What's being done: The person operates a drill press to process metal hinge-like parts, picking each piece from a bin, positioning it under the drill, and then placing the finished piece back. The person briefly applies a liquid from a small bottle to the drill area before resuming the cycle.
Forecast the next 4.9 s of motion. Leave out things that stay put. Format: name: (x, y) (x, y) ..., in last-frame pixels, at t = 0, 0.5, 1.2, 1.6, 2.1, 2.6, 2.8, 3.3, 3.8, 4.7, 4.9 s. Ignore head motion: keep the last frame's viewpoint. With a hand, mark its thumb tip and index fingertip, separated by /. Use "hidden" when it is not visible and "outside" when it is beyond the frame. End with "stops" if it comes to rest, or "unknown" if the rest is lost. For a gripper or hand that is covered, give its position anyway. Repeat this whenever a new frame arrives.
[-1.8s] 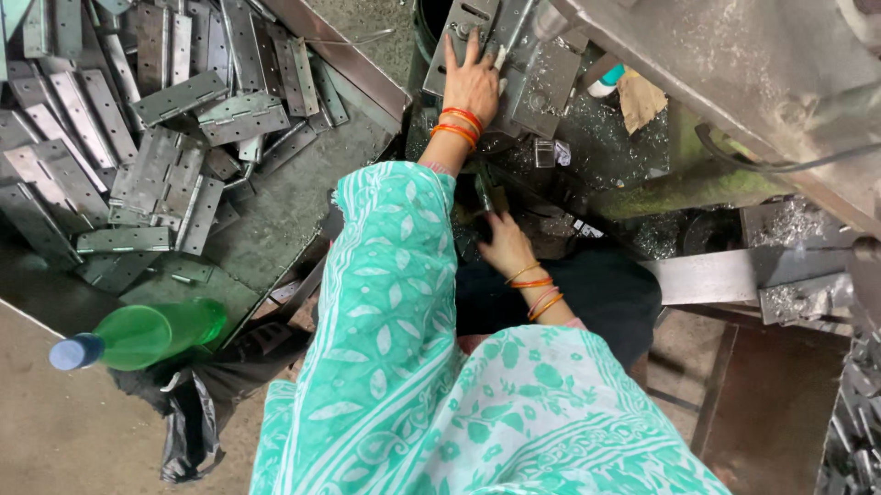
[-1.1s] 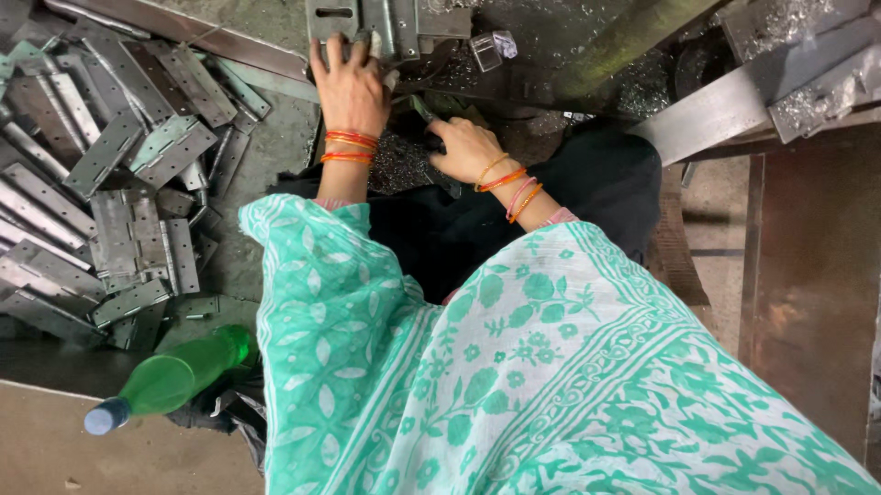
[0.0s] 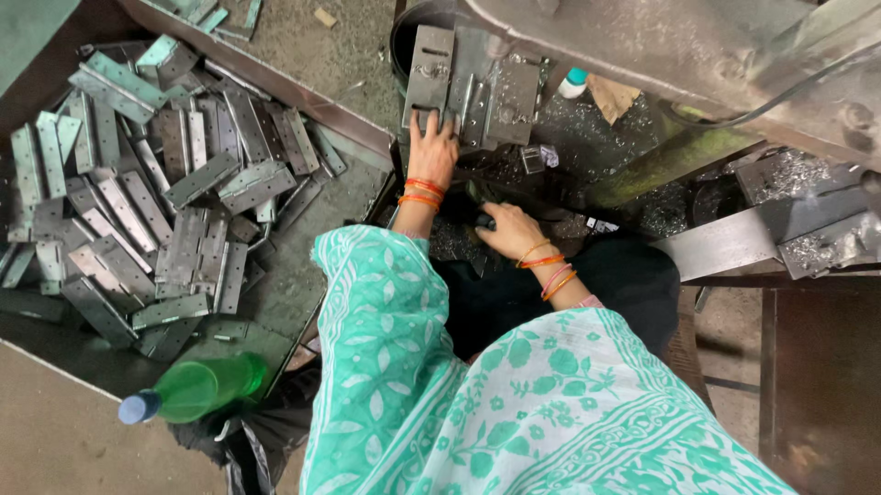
steel hinge: (467, 104) (449, 118) (468, 108) (474, 104) (475, 103) (476, 98) (476, 98) (477, 80) (484, 67) (487, 58) (482, 58)
metal lever with black knob: (479, 209) (500, 226) (500, 226) (485, 214) (487, 216) (487, 234) (489, 222) (489, 234) (493, 224) (487, 231) (486, 235)
left hand: (455, 139)/(454, 120) (447, 131)/(440, 124) (469, 134)/(458, 107) (465, 150)/(471, 120) (472, 153)/(467, 127) (471, 146)/(470, 117) (476, 143)/(471, 120) (473, 126)/(471, 105) (483, 107)/(482, 98) (489, 104)/(478, 89) (484, 112)/(470, 97)
right hand: (480, 231)/(485, 211) (509, 181)/(522, 150) (489, 167)/(481, 144) (492, 237)/(493, 207) (491, 249)/(492, 217) (485, 270)/(485, 242) (493, 254)/(496, 225) (486, 270)/(486, 242) (493, 259)/(494, 228) (489, 269)/(489, 243) (484, 268)/(483, 243)

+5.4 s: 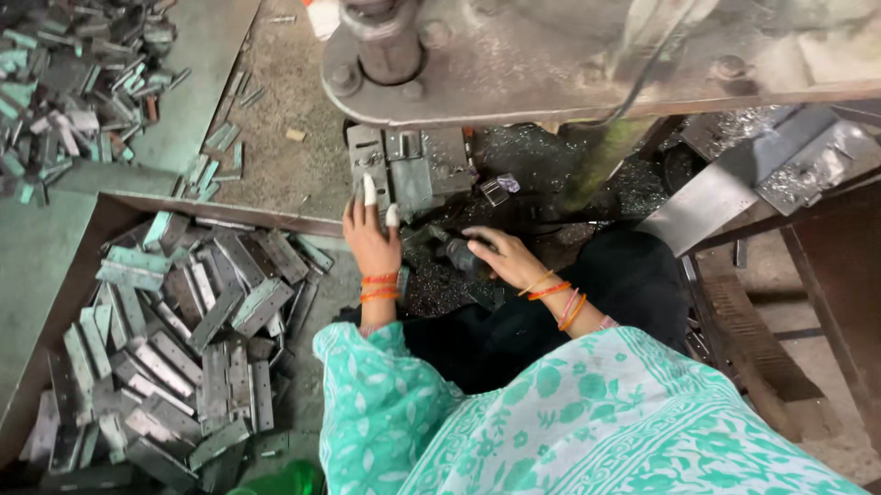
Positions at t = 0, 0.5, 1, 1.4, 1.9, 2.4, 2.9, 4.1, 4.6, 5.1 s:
small white bottle: hidden hidden hidden hidden (587, 243) (501, 319) (493, 322) (485, 302) (477, 309) (472, 303)
white bottle cap: hidden hidden hidden hidden (609, 231) (514, 305) (513, 316) (532, 280) (498, 323) (499, 312)
left hand: (392, 213)/(369, 193) (450, 298)/(443, 263) (434, 290)/(425, 261) (436, 284)/(427, 258) (480, 311)/(471, 282) (501, 330)/(487, 300) (497, 338)/(489, 306) (486, 320)/(474, 291) (456, 328)/(456, 304) (464, 327)/(451, 298)
right hand: (474, 247)/(467, 237) (587, 239)/(590, 225) (602, 172)/(615, 146) (596, 175)/(621, 148) (592, 236)/(614, 217) (495, 311)/(515, 291) (519, 332)/(505, 314) (537, 298)/(526, 266) (515, 324)/(492, 314) (518, 312)/(492, 302)

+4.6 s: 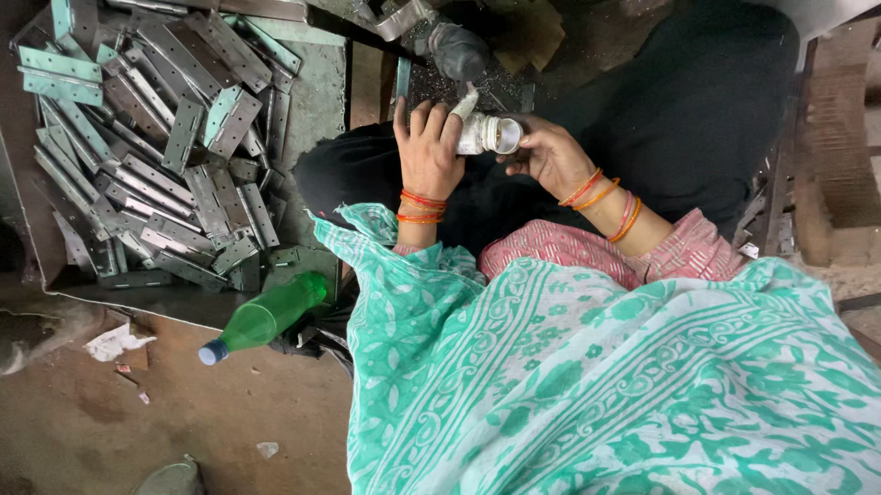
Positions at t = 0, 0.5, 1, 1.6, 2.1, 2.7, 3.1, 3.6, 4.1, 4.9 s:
metal lever with black knob: (447, 44) (447, 44) (447, 44) (447, 44) (447, 44) (476, 33) (508, 38) (538, 41) (542, 31) (555, 26)
small white bottle: (475, 133) (472, 121) (433, 102) (304, 150) (312, 162) stops
white bottle cap: (508, 135) (510, 122) (595, 58) (652, 9) (651, 7) outside outside outside outside outside
left hand: (457, 142)/(457, 114) (469, 138)/(452, 103) (465, 104)/(419, 65) (344, 112)/(298, 116) (349, 135)/(301, 150) (543, 37)/outside (565, 78)/(589, 39) (611, 81)/(605, 80) (621, 72)/(614, 74) (642, 58)/(628, 58)
right hand: (528, 137)/(502, 122) (533, 123)/(503, 109) (625, 59)/(582, 36) (683, 11)/outside (680, 7)/outside outside outside outside outside outside

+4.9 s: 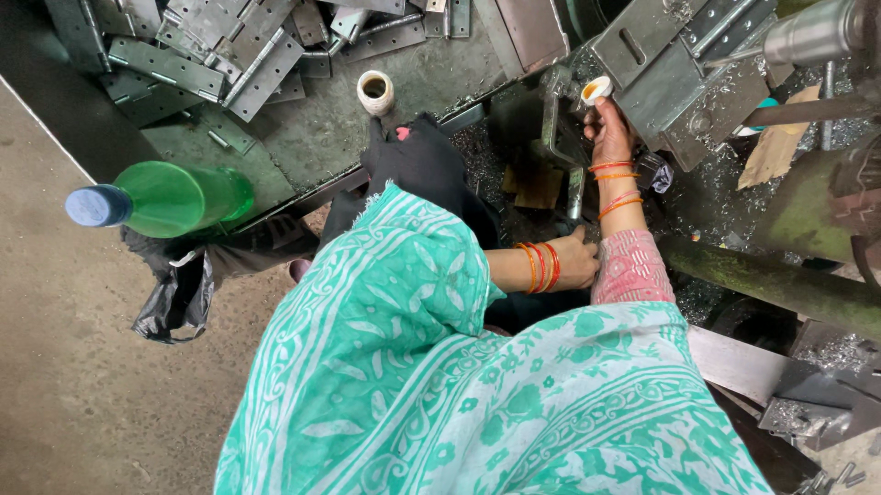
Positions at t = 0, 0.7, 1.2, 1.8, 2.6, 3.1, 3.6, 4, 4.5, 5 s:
metal lever with black knob: (574, 213) (576, 214) (579, 214) (579, 214) (591, 190) (629, 216) stops
small white bottle: (376, 94) (376, 94) (376, 94) (376, 94) (376, 94) (376, 94) (376, 94) (361, 79) (392, 56) (559, 139)
white bottle cap: (596, 91) (594, 86) (593, 83) (590, 82) (620, 194) (646, 226) (687, 243) (661, 259) (650, 240) (641, 223)
left hand: (588, 283)/(580, 272) (586, 282)/(579, 275) (585, 281)/(580, 277) (587, 282)/(582, 277) (580, 255)/(617, 255) (540, 163)/(557, 111) (378, 109)/(320, 65) (385, 63)/(327, 12) (411, 50)/(365, 4) (555, 144)/(544, 98)
right hand: (600, 91)/(601, 92) (591, 91)/(603, 74) (585, 89)/(604, 62) (576, 91)/(597, 56) (624, 203)/(621, 192) (656, 240)/(649, 223) (697, 262)/(698, 233) (671, 279)/(675, 241) (660, 260)/(671, 223) (635, 238)/(654, 201)

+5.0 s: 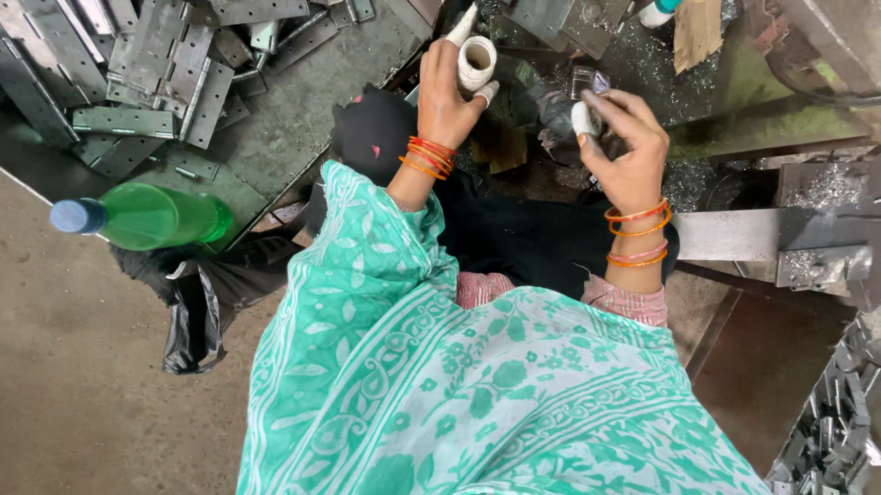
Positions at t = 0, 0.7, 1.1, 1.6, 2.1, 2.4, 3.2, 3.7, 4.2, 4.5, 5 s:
small white bottle: (475, 65) (481, 68) (485, 70) (483, 70) (482, 86) (549, 180) (565, 200) (562, 189) (548, 186) (544, 187) (562, 190)
white bottle cap: (584, 121) (577, 128) (576, 128) (573, 131) (639, 143) (628, 175) (598, 204) (600, 197) (580, 192) (573, 188) (590, 190)
left hand: (490, 87)/(463, 47) (495, 91)/(469, 48) (497, 94)/(472, 49) (497, 93)/(472, 51) (494, 103)/(473, 46) (537, 205)/(537, 144) (511, 213)/(530, 169) (504, 200)/(522, 154) (499, 201)/(514, 158) (497, 203)/(509, 163) (511, 208)/(521, 171)
right hand: (585, 138)/(586, 96) (572, 145)/(583, 108) (564, 135)/(594, 124) (568, 140)/(581, 112) (639, 155)/(657, 123) (606, 191)/(623, 149) (534, 211)/(547, 183) (535, 195)/(548, 160) (523, 190)/(539, 167) (521, 183)/(543, 172) (532, 197)/(557, 185)

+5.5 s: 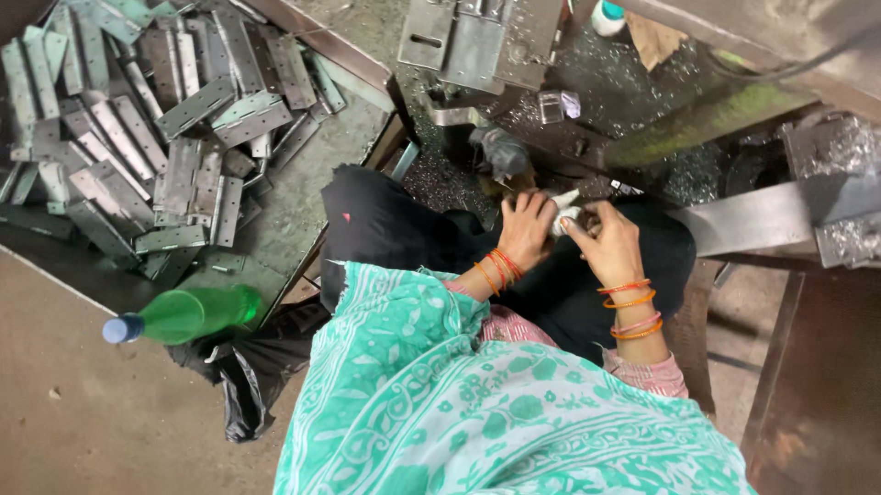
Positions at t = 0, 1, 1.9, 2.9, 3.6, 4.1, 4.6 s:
metal lever with black knob: (496, 144) (496, 144) (496, 144) (498, 115) (504, 143) (507, 172) (511, 127)
small white bottle: (563, 220) (718, 150) (715, 157) stops
white bottle cap: (578, 219) hidden (739, 149) stops
left hand: (547, 241)/(555, 207) (445, 118)/(422, 108) (441, 119)/(427, 96) (439, 106)/(439, 105) (431, 120)/(419, 100) (413, 148)/(399, 124) (285, 190)/(262, 177)
right hand: (565, 222)/(585, 214) (729, 150)/(767, 131) (681, 183)/(688, 176) (529, 148)/(540, 125) (526, 170)/(536, 153) (521, 192)/(532, 178) (536, 130)/(550, 115)

